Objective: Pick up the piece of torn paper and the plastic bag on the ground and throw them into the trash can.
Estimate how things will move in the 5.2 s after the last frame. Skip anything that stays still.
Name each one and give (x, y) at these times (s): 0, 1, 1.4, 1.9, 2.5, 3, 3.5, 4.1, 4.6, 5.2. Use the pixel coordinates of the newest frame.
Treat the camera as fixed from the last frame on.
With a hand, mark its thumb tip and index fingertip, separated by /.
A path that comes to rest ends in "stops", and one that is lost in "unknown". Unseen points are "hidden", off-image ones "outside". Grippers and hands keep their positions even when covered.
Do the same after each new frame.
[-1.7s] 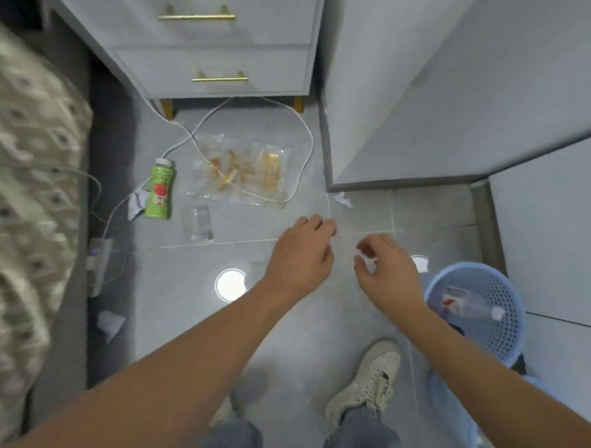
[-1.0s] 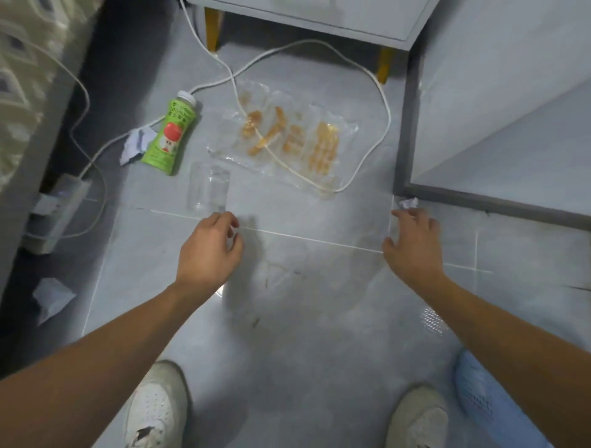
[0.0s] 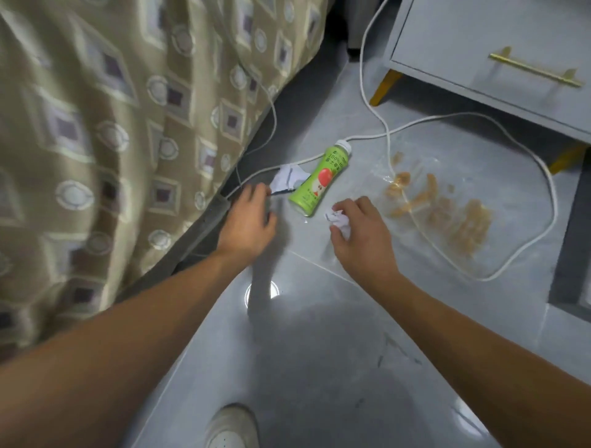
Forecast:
small crumpled paper scrap: (338, 220) outside hidden hidden hidden hidden hidden hidden hidden hidden
crumpled white paper: (288, 178) (539, 308) hidden hidden hidden hidden hidden hidden hidden hidden
torn white paper piece: (172, 308) (172, 308) (172, 308) (172, 308) (172, 308) (172, 308) (172, 308) (200, 298) (269, 285) (440, 295)
left hand: (267, 217)/(265, 200) (475, 330)/(498, 297) unknown
right hand: (335, 228)/(336, 213) outside unknown

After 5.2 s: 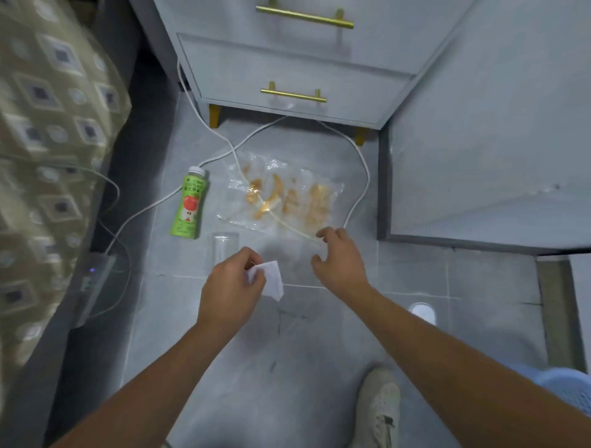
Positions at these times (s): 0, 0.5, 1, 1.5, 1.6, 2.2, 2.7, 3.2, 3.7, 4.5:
torn white paper piece: (269, 279) (283, 276) (283, 276) hidden hidden hidden hidden hidden hidden (279, 279)
clear plastic bag with orange print: (284, 197) (278, 201) (304, 210) (303, 218) (301, 215) (279, 294) (272, 236) (265, 285) (279, 317) (255, 340)
left hand: (257, 272)/(259, 270) (271, 235)/(258, 232) (272, 226)/(239, 195) (237, 230)/(244, 211) (232, 230)/(243, 212) (239, 233)/(242, 175) (230, 238)/(236, 230) (208, 262)/(229, 246) (246, 315)/(236, 305) (234, 336)/(225, 342)
right hand: (316, 257)/(318, 237) (306, 195)/(307, 167) (332, 193)/(346, 199) (368, 225)/(353, 207) (369, 234)/(352, 216) (338, 290)/(323, 271) (308, 258)/(298, 241) (339, 253)/(296, 251) (311, 299)/(313, 263) (288, 287)/(292, 274)

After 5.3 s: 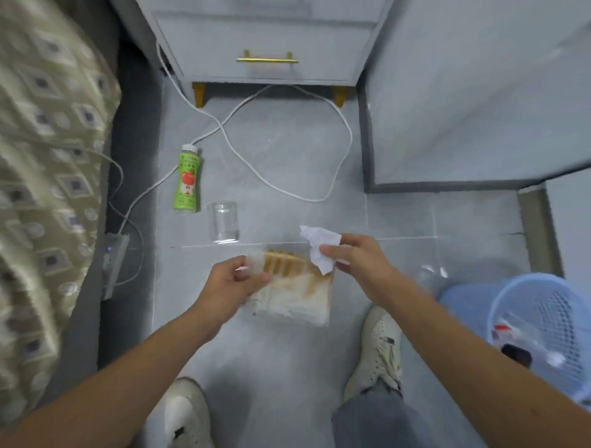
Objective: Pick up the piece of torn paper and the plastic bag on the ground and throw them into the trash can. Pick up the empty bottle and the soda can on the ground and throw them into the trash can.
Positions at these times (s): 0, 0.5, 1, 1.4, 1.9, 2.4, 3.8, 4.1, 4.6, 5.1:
torn white paper piece: (320, 246) outside outside outside (572, 423) outside hidden hidden hidden hidden
clear plastic bag with orange print: (292, 287) outside outside outside (533, 434) outside stops
green juice bottle: (187, 178) (187, 178) (187, 178) (187, 178) (187, 178) (187, 178) (187, 178) (187, 178) (194, 180) (184, 206)
clear plastic cup: (223, 222) (223, 222) (223, 222) (223, 222) (223, 222) (223, 222) (223, 222) (223, 222) (219, 213) (253, 247)
left hand: (269, 276)/(266, 273) outside/(557, 440) outside outside outside/(540, 421) outside (166, 272)/(160, 254) (181, 193)/(162, 188) (204, 168)/(182, 168) (187, 195)/(160, 181)
right hand: (320, 249)/(318, 245) outside outside outside (526, 445)/(552, 421) outside (242, 242)/(251, 226) (218, 229)/(240, 215) (213, 227)/(231, 211) (248, 265)/(272, 240)

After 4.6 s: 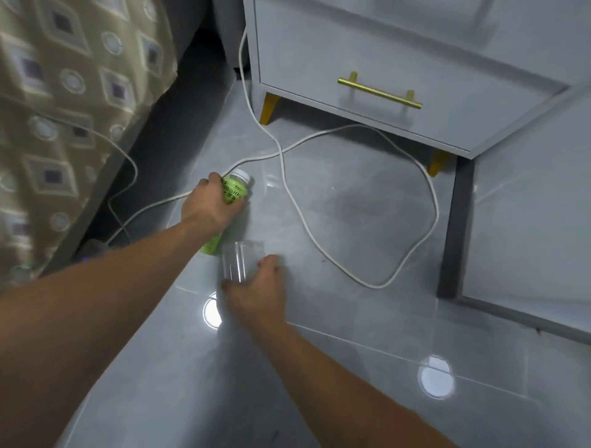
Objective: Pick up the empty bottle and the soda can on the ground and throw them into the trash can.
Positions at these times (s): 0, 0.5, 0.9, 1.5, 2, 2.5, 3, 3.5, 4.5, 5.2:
green juice bottle: (226, 203) (175, 282) outside outside outside outside stops
clear plastic cup: (242, 262) (274, 399) outside outside outside outside hidden hidden hidden hidden
left hand: (245, 197)/(218, 187) (202, 270)/(168, 223) outside outside outside outside unknown
right hand: (227, 283)/(258, 267) (262, 425)/(316, 378) outside outside outside outside unknown

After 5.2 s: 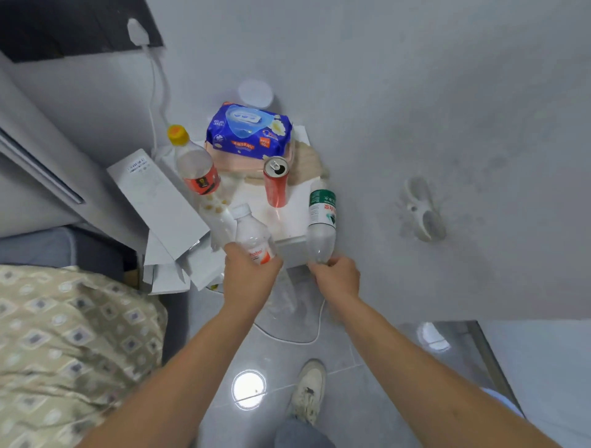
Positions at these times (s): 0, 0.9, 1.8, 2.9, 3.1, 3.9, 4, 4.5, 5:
clear bottle with white cap and red-white label: (260, 251) outside outside hidden hidden hidden hidden (496, 440) (496, 440)
clear bottle with green cap and green label: (321, 223) outside outside hidden hidden hidden hidden outside hidden
cola bottle with yellow cap: (195, 166) (195, 166) (195, 166) (195, 166) (195, 166) (198, 175) (212, 197) (435, 424) outside
red soda can: (276, 181) (276, 181) (276, 181) (276, 181) (273, 181) (276, 209) (286, 237) (461, 445) outside
left hand: (280, 258)/(251, 250) outside/(528, 445) outside/(510, 436) (212, 287)/(200, 264) (193, 194)/(155, 172) (223, 174)/(196, 163) (240, 196)/(210, 180) (460, 433)/(424, 390) outside
right hand: (311, 266)/(316, 270) outside outside (263, 285)/(267, 267) (257, 199)/(273, 172) (268, 210)/(273, 188) (280, 244)/(288, 215) outside/(485, 444) outside

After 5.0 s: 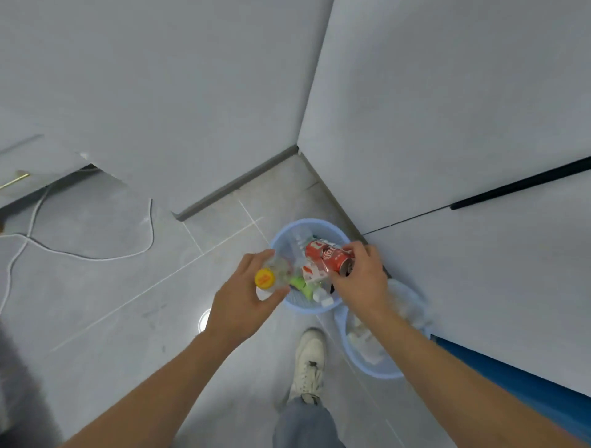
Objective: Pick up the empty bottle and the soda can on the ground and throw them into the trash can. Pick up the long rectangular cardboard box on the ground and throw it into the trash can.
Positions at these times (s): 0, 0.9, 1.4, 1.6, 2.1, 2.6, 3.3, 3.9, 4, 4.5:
cola bottle with yellow cap: (275, 275) (311, 301) (311, 294) stops
red soda can: (330, 257) (321, 236) (320, 233) (311, 231) (302, 246) stops
left hand: (290, 284)/(277, 251) (308, 317)/(306, 271) (302, 314)/(302, 265) (291, 287)/(277, 248) outside outside outside outside outside outside
right hand: (332, 274)/(343, 253) (315, 248)/(329, 229) (317, 244)/(329, 222) (303, 240)/(313, 222) outside outside outside outside outside outside

